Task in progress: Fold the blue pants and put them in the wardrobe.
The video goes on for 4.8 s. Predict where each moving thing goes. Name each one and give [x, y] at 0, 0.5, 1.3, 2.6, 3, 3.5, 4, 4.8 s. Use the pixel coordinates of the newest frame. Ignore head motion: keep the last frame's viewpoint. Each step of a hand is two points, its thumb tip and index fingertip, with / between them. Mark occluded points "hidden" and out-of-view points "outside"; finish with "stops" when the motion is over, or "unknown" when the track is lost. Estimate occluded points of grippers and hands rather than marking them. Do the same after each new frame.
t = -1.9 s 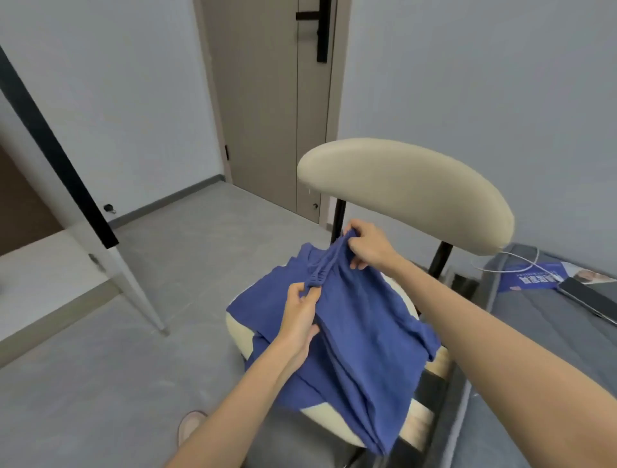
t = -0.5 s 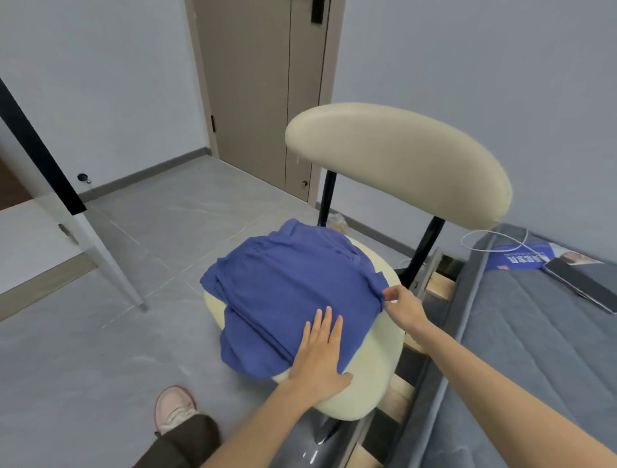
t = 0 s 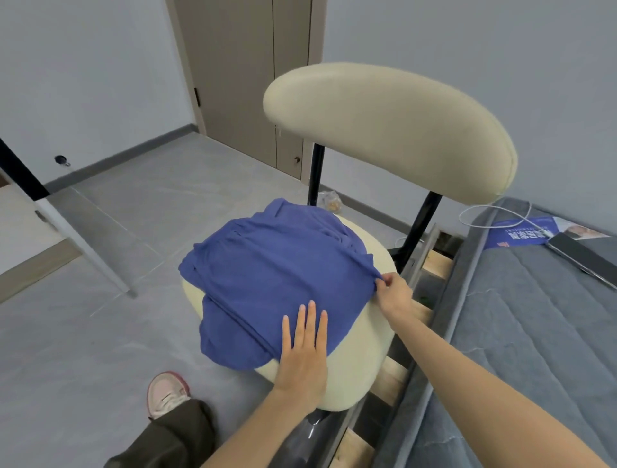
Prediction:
blue pants: [280, 275] [286, 278] [314, 288] [275, 283] [284, 284] [272, 281] [202, 224] hidden
left hand: [309, 387]/[314, 323] [314, 401]/[315, 341] [347, 366]/[356, 322] [240, 272]/[230, 259] [271, 258]/[250, 269] [265, 252]/[264, 250] [180, 190]/[185, 194] unknown
right hand: [382, 279]/[379, 280] [390, 281]/[385, 295] [418, 260]/[418, 251] [313, 232]/[311, 227] [319, 272]/[329, 288] [300, 270]/[310, 261] [240, 191]/[241, 176] unknown

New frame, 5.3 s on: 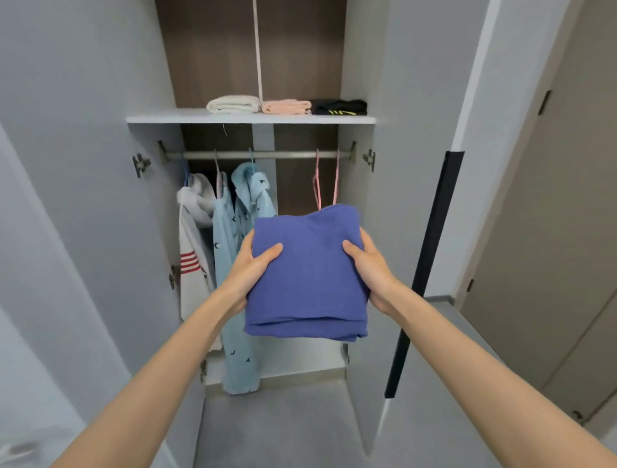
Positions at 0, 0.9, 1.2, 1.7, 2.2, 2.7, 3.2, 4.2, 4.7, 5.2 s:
blue pants: [308, 273] [221, 88] [209, 72] [177, 69] [172, 90] [177, 101] [182, 103] [166, 90] stops
left hand: [282, 240]/[266, 224] [197, 61]/[187, 51] [185, 49]/[180, 46] [159, 47]/[162, 52] [157, 72]/[156, 72] [170, 89]/[170, 85] [177, 97]/[172, 95] [191, 52]/[191, 40] [215, 84]/[215, 71] [244, 144]/[248, 129]
right hand: [343, 240]/[341, 221] [246, 67]/[245, 56] [227, 50]/[224, 41] [194, 53]/[192, 48] [184, 76]/[190, 67] [182, 90]/[185, 91] [185, 102]/[187, 102] [229, 59]/[224, 52] [254, 87]/[250, 80] [287, 145]/[285, 135]

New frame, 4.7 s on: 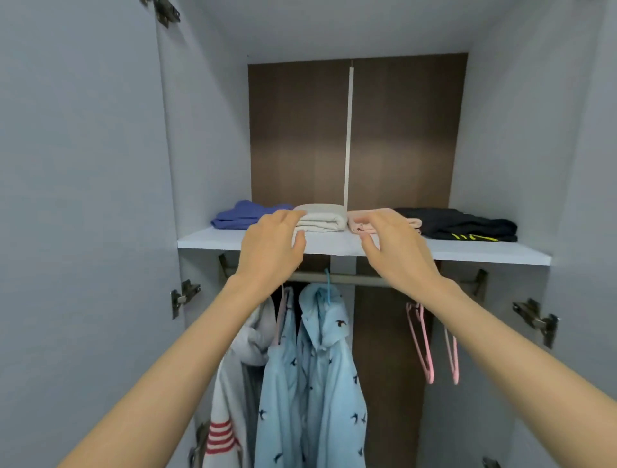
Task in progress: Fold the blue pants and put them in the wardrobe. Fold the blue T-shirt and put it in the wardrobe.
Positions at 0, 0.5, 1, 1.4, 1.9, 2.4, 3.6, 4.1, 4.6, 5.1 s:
left hand: [299, 227]/[302, 207] [342, 398]/[354, 349] unknown
right hand: [363, 232]/[355, 219] [465, 433]/[447, 383] unknown

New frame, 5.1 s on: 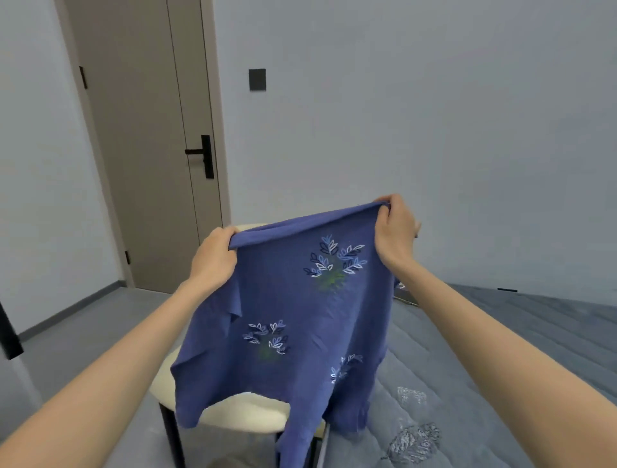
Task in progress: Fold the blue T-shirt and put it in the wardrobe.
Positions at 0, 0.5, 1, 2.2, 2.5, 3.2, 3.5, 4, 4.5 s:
blue T-shirt with leaf embroidery: [294, 318] [400, 268] [460, 331] [418, 392] [418, 410] [428, 421] [426, 425] [434, 428] [441, 437]
left hand: [222, 249]/[240, 242] [318, 167]/[333, 168] [377, 206]/[383, 215] [370, 306]/[359, 293] [382, 336]/[378, 319] [432, 427]/[440, 423] outside/[467, 464] outside outside
right hand: [392, 210]/[379, 202] [553, 106]/[537, 107] [564, 156]/[548, 158] [466, 309]/[462, 308] [464, 339]/[463, 333] outside outside outside outside

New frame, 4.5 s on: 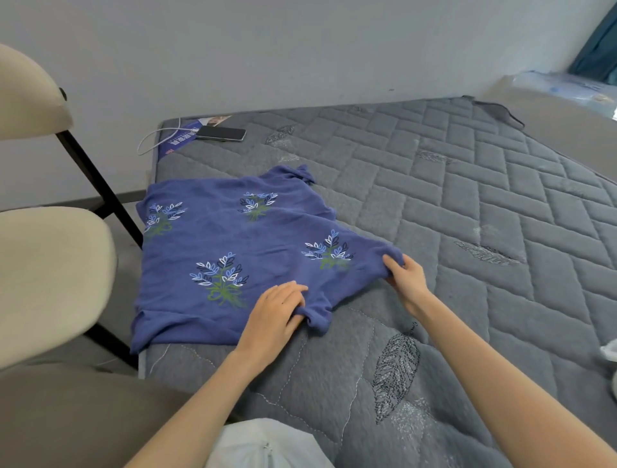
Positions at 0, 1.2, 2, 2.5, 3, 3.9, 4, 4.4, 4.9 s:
blue T-shirt with leaf embroidery: [251, 253] [258, 265] [255, 262] [250, 255] [245, 253] [246, 247] [244, 245] [246, 244] [247, 240]
left hand: [301, 312]/[300, 310] [324, 361]/[325, 347] [328, 319]/[319, 325] [278, 284]/[270, 269] [320, 294]/[315, 271] [278, 221]/[276, 206] [277, 221]/[275, 207] [275, 216]/[275, 203] [282, 213]/[274, 196]
right hand: [382, 260]/[378, 255] [392, 304]/[417, 319] [402, 282]/[413, 276] [353, 232]/[357, 218] [340, 262]/[341, 249] [318, 191]/[317, 195] [327, 187]/[329, 186] [346, 198]/[351, 190] [316, 179]/[314, 184]

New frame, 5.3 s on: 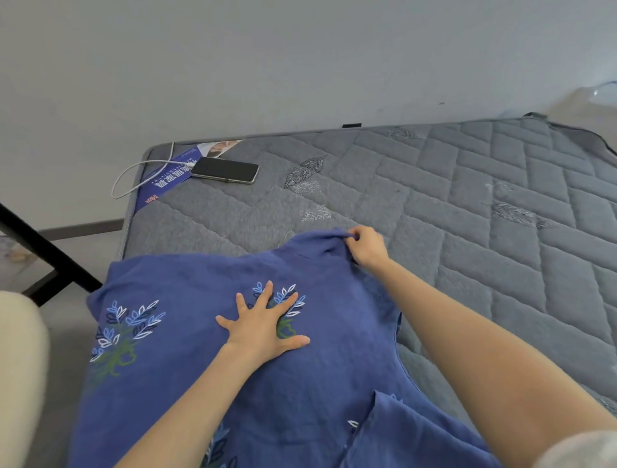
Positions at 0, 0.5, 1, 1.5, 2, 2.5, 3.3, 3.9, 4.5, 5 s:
blue T-shirt with leaf embroidery: [251, 367] [252, 358] [257, 380] [265, 368] [267, 359] [263, 343] [259, 376] [251, 383] [241, 410] [261, 440]
left hand: [310, 337]/[296, 290] [303, 329]/[293, 289] [278, 293]/[282, 286] [320, 267]/[315, 249] [298, 234]/[299, 237] [298, 226]/[298, 224] [300, 295]/[294, 287] [317, 306]/[306, 277] [376, 349]/[366, 310] outside/[475, 436]
right hand: [350, 238]/[346, 241] [324, 201]/[318, 200] [353, 299]/[340, 307] [359, 313]/[370, 299] [374, 251]/[383, 255] [369, 206]/[366, 207] [379, 304]/[376, 296] [347, 306]/[345, 276] [408, 281]/[400, 270] [426, 314]/[419, 303]

